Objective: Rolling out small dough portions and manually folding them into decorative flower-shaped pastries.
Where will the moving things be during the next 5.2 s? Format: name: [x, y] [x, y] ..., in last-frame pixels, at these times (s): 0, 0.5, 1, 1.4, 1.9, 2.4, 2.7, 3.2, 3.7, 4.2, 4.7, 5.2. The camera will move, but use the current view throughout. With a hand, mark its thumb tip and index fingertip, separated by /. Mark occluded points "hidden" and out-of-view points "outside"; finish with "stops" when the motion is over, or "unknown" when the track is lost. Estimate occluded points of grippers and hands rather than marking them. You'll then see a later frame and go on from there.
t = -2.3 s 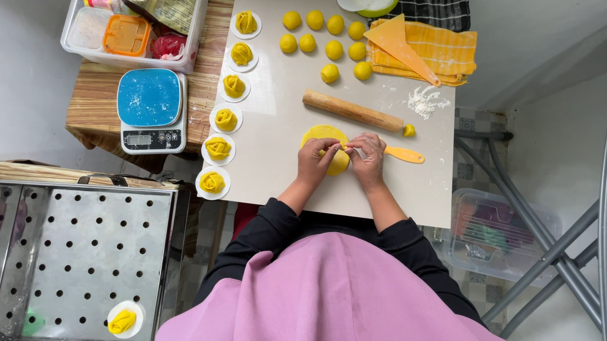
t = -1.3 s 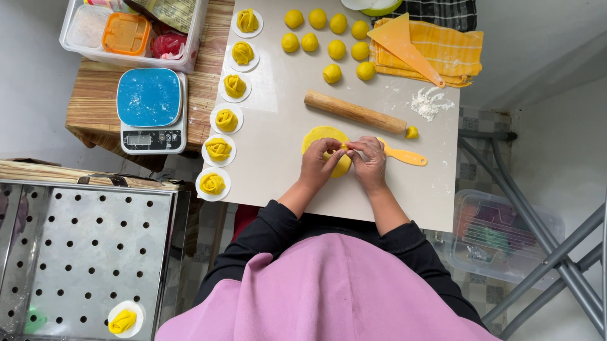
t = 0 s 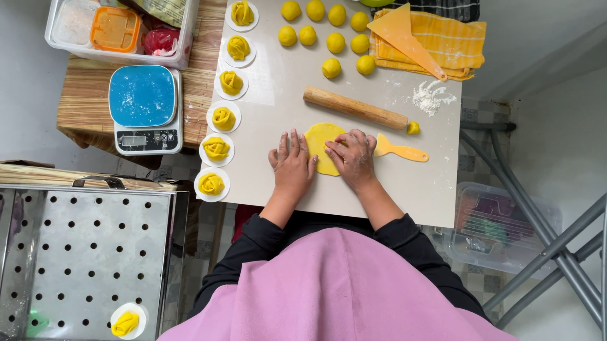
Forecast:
small orange plastic scraper: [401, 151] [401, 151] [401, 151] [401, 151] [401, 151] [401, 151] [401, 151] [401, 151] [401, 151] [399, 151] [396, 153] [412, 160]
left hand: [315, 156]/[304, 137] [326, 163]/[328, 149] [326, 161]/[326, 150] [328, 162]/[326, 152] [329, 162]/[324, 144] [331, 164]/[325, 141] [334, 166]/[326, 143] [336, 172]/[320, 138] [332, 174]/[316, 141] [326, 182]/[309, 149] [327, 189]/[310, 152] [327, 193]/[311, 156]
right hand: [326, 148]/[328, 146] [328, 148]/[333, 147] [329, 160]/[330, 150] [332, 158]/[331, 147] [331, 156]/[333, 148] [330, 158]/[333, 141] [329, 158]/[330, 143] [339, 155]/[342, 140] [406, 161]/[417, 148] [408, 160]/[417, 153] [401, 163]/[414, 160] [420, 160]/[431, 157]

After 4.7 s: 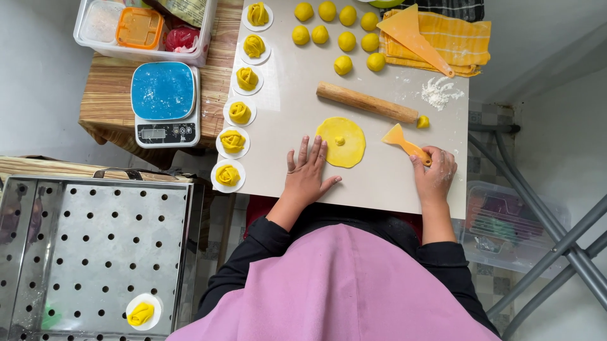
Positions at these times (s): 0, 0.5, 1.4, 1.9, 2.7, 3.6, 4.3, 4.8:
small orange plastic scraper: [407, 145] [424, 150] [374, 145] [361, 144] [359, 153] [391, 141] [376, 120] [374, 126]
right hand: [413, 154]/[425, 151] [433, 149]/[444, 145] [364, 146]/[366, 137] [351, 145]/[355, 136] [353, 156]/[352, 153] [379, 142]/[385, 143] [367, 123]/[376, 123] [363, 129]/[375, 127]

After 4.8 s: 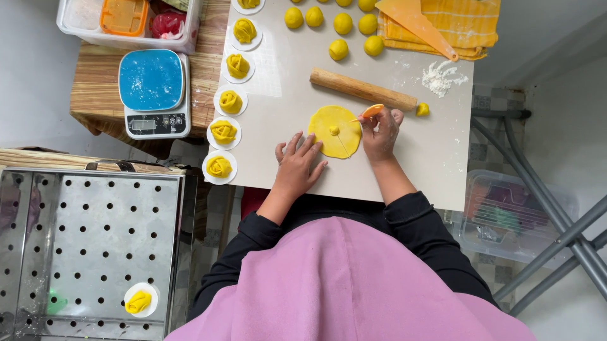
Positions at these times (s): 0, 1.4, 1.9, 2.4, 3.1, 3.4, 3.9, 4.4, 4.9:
small orange plastic scraper: [368, 114] [372, 118] [401, 113] [348, 109] [344, 99] [345, 86] [342, 93] [326, 115] [313, 151]
left hand: [325, 162]/[320, 144] [325, 163]/[320, 144] [323, 169]/[321, 146] [324, 168]/[319, 143] [324, 168]/[319, 143] [324, 168]/[319, 143] [324, 168]/[320, 144] [309, 156]/[307, 140] [316, 149]/[313, 137]
right hand: [356, 118]/[369, 115] [362, 120]/[372, 119] [391, 111]/[405, 97] [340, 114]/[342, 90] [336, 105]/[338, 95] [339, 90]/[338, 82] [334, 95]/[334, 84] [315, 123]/[315, 112] [305, 156]/[304, 140]

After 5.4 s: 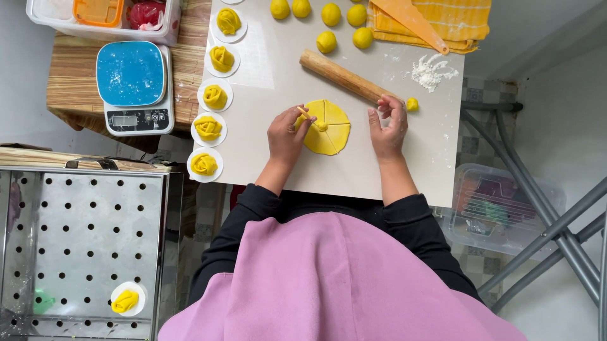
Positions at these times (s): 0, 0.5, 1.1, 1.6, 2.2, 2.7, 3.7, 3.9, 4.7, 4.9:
small orange plastic scraper: [304, 114] [315, 111] [312, 111] [296, 102] [304, 123] [314, 126] [301, 146] [291, 147] [285, 106] [284, 104]
left hand: [313, 117]/[308, 110] [318, 115]/[313, 110] [314, 114]/[308, 110] [296, 103]/[289, 107] [310, 129]/[306, 131] [314, 131]/[311, 133] [301, 147]/[296, 147] [291, 154]/[286, 157] [277, 117]/[275, 102] [282, 119]/[282, 106]
right hand: [373, 108]/[384, 98] [371, 109]/[380, 99] [369, 109]/[374, 101] [368, 110]/[373, 102] [369, 111]/[373, 103] [369, 111]/[373, 103] [368, 113]/[371, 104] [368, 113]/[372, 105] [362, 114]/[364, 111] [361, 115]/[363, 114]

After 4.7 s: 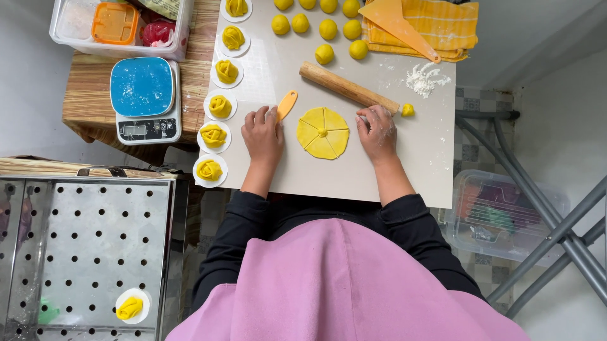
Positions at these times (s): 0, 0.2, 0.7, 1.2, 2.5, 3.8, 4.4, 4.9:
left hand: [277, 123]/[274, 109] [281, 124]/[281, 112] [284, 126]/[284, 120] [284, 126]/[284, 122] [305, 116]/[299, 108] [313, 109]/[311, 110] [314, 116]/[313, 114] [313, 119]/[314, 118]
right hand: [358, 117]/[360, 115] [357, 118]/[358, 117] [356, 119]/[357, 119] [356, 119]/[357, 119] [353, 119]/[355, 116] [319, 109]/[317, 104] [321, 114]/[324, 113] [321, 117]/[323, 113]

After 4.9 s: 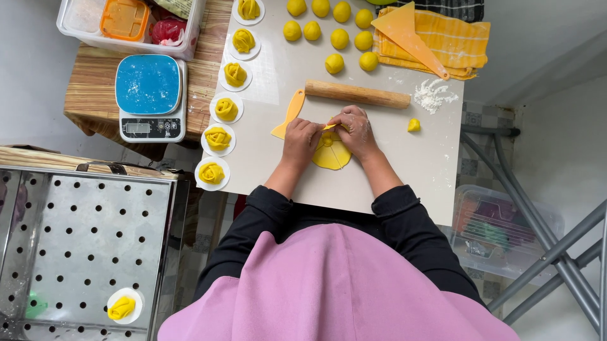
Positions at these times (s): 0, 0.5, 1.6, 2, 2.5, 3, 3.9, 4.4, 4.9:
left hand: [320, 129]/[321, 128] [318, 133]/[321, 125] [319, 134]/[318, 133] [321, 133]/[319, 130] [318, 133]/[319, 132] [315, 136]/[316, 124] [323, 149]/[326, 133] [342, 174]/[336, 147] [344, 178]/[339, 150]

